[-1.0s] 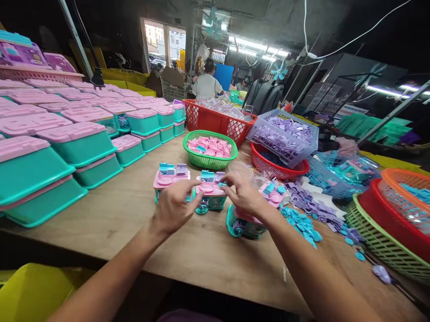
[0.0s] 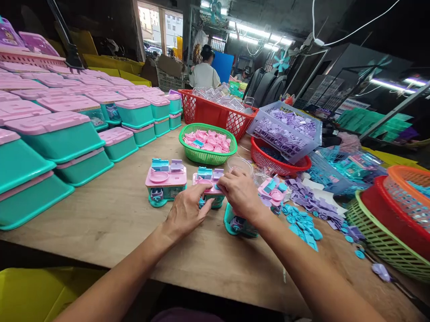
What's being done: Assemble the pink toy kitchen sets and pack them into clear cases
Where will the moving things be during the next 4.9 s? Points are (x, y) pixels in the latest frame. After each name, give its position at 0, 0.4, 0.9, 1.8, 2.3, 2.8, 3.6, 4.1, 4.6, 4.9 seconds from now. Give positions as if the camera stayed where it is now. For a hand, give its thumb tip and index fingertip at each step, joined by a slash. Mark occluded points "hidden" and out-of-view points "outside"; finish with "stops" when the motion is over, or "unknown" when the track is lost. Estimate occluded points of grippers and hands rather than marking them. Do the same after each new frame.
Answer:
round teal toy lid: hidden hidden hidden hidden hidden hidden hidden (226, 195) (220, 184) (219, 185)
left hand: (211, 198)/(214, 187) (204, 205)/(208, 185) (212, 205)/(213, 192) (138, 159)/(154, 148) (143, 161)/(151, 158) (218, 223)/(227, 203) (301, 241)/(303, 239) (229, 202)/(230, 191) (220, 203)/(224, 190) (220, 204)/(221, 192)
right hand: (220, 183)/(220, 186) (222, 182)/(219, 184) (219, 184)/(219, 185) (171, 168)/(170, 169) (176, 174)/(177, 177) (217, 232)/(208, 215) (314, 247)/(313, 244) (239, 183)/(234, 181) (221, 177)/(220, 179) (224, 181)/(223, 182)

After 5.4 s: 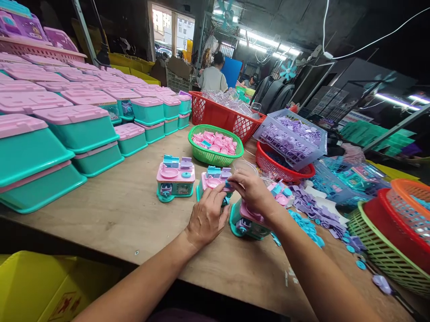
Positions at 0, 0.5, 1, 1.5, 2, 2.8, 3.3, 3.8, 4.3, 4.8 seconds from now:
round teal toy lid: (228, 186) (230, 183) (227, 181) stops
round teal toy lid: hidden hidden hidden hidden hidden hidden hidden hidden (251, 186) (187, 174)
left hand: (228, 204)/(231, 193) (227, 206)/(230, 195) (226, 207)/(229, 199) (224, 207)/(229, 195) (224, 206)/(228, 194) (224, 205)/(228, 196) (254, 230)/(260, 216) (301, 259)/(302, 241) (254, 187)/(260, 178) (187, 179)/(185, 154)
right hand: (230, 182)/(226, 182) (230, 180)/(229, 182) (230, 179)/(229, 181) (230, 182)/(226, 182) (231, 178)/(227, 177) (227, 185)/(223, 185) (262, 207)/(255, 195) (301, 238)/(298, 236) (258, 187)/(250, 181) (189, 169)/(189, 170)

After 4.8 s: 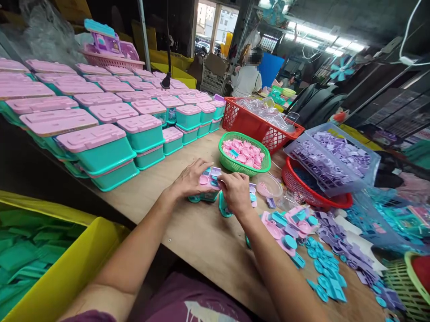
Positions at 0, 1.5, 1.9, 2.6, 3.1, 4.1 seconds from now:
pink and teal toy kitchen set: (302, 221) (302, 221) (318, 228) (351, 236) stops
clear plastic cover: hidden hidden hidden (303, 196) (327, 207) (398, 256)
left hand: (216, 188)/(216, 165) (286, 208)/(293, 190) (315, 234)/(317, 217) (309, 206)/(309, 193) (331, 216)/(335, 196) (412, 287)/(423, 237)
right hand: (219, 180)/(218, 180) (304, 262)/(306, 249) (296, 256)/(296, 246) (303, 193)/(297, 200) (334, 213)/(322, 215) (403, 277)/(378, 264)

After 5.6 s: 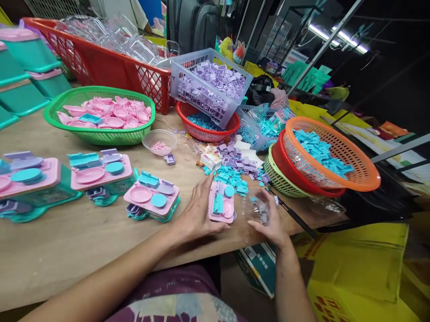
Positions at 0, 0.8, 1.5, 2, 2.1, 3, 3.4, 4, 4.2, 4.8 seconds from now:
pink and teal toy kitchen set: (222, 202) (212, 198) (213, 201) (214, 202) (215, 203) (221, 206) (196, 219) (213, 183) stops
clear plastic cover: (259, 209) (222, 197) (221, 198) (218, 198) (218, 198) (223, 201) (198, 214) (216, 178) (218, 176) (217, 175)
left hand: (229, 225)/(215, 172) (227, 220)/(210, 179) (224, 217)/(216, 183) (223, 215)/(214, 182) (223, 216)/(214, 182) (226, 229)/(212, 184) (202, 243)/(185, 191) (223, 196)/(204, 166) (217, 197)/(201, 170) (156, 175)/(160, 168)
right hand: (248, 220)/(260, 190) (213, 223)/(210, 178) (215, 226)/(207, 181) (215, 220)/(203, 181) (214, 219)/(201, 180) (227, 231)/(223, 180) (178, 173)/(170, 163) (212, 174)/(206, 167) (215, 169)/(210, 160) (198, 145)/(195, 145)

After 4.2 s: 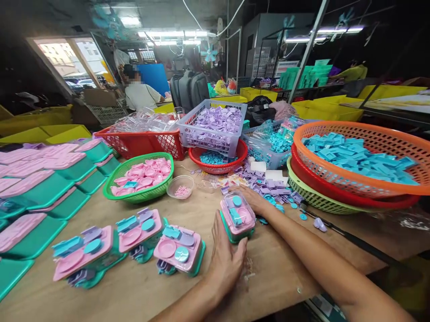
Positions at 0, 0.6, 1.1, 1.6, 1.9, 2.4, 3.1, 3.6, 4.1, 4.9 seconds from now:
pink and teal toy kitchen set: (179, 251) (181, 252) (184, 264) (173, 278) (175, 278) (184, 272) (195, 269) (203, 271) (204, 272) (200, 274)
clear plastic cover: hidden (215, 183) (220, 284) (207, 297) (221, 277) (215, 279) (222, 299) (180, 279) (187, 276) (180, 280)
left hand: (242, 236)/(220, 209) (179, 227)/(182, 217) (170, 253)/(168, 234) outside/(151, 265) outside/(160, 246) (183, 306)/(159, 243) (191, 310)/(171, 245) (201, 313)/(180, 249) (199, 310)/(183, 248) (197, 312)/(181, 248)
right hand: (235, 201)/(227, 192) (212, 183)/(210, 183) (224, 256)/(225, 259) outside/(204, 271) (229, 314)/(230, 247) (215, 318)/(211, 252) outside/(213, 262) (191, 308)/(161, 279) (192, 317)/(173, 255) (185, 321)/(168, 255)

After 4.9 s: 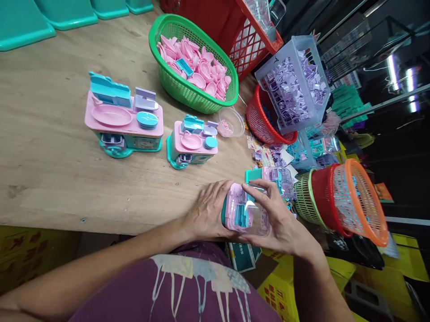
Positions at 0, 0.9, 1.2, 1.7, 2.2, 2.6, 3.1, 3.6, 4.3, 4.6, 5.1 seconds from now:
clear plastic cover: (253, 212) (253, 212) (253, 212) (252, 211) (253, 212) (251, 213) (254, 215) (251, 215) (254, 215) (251, 213) (264, 216)
left hand: (242, 233)/(238, 184) (239, 231)/(237, 184) (238, 232)/(238, 185) (241, 233)/(238, 184) (241, 236)/(238, 186) (240, 237)/(238, 187) (241, 236)/(240, 186) (241, 235)/(239, 187) (240, 236)/(244, 189) (247, 234)/(243, 192) (248, 238)/(244, 188)
right hand: (243, 237)/(244, 187) (244, 234)/(243, 190) (244, 236)/(242, 191) (244, 237)/(239, 186) (244, 236)/(240, 189) (245, 236)/(237, 188) (244, 235)/(243, 190) (244, 233)/(237, 187) (245, 237)/(244, 190) (242, 233)/(231, 186) (252, 240)/(251, 193)

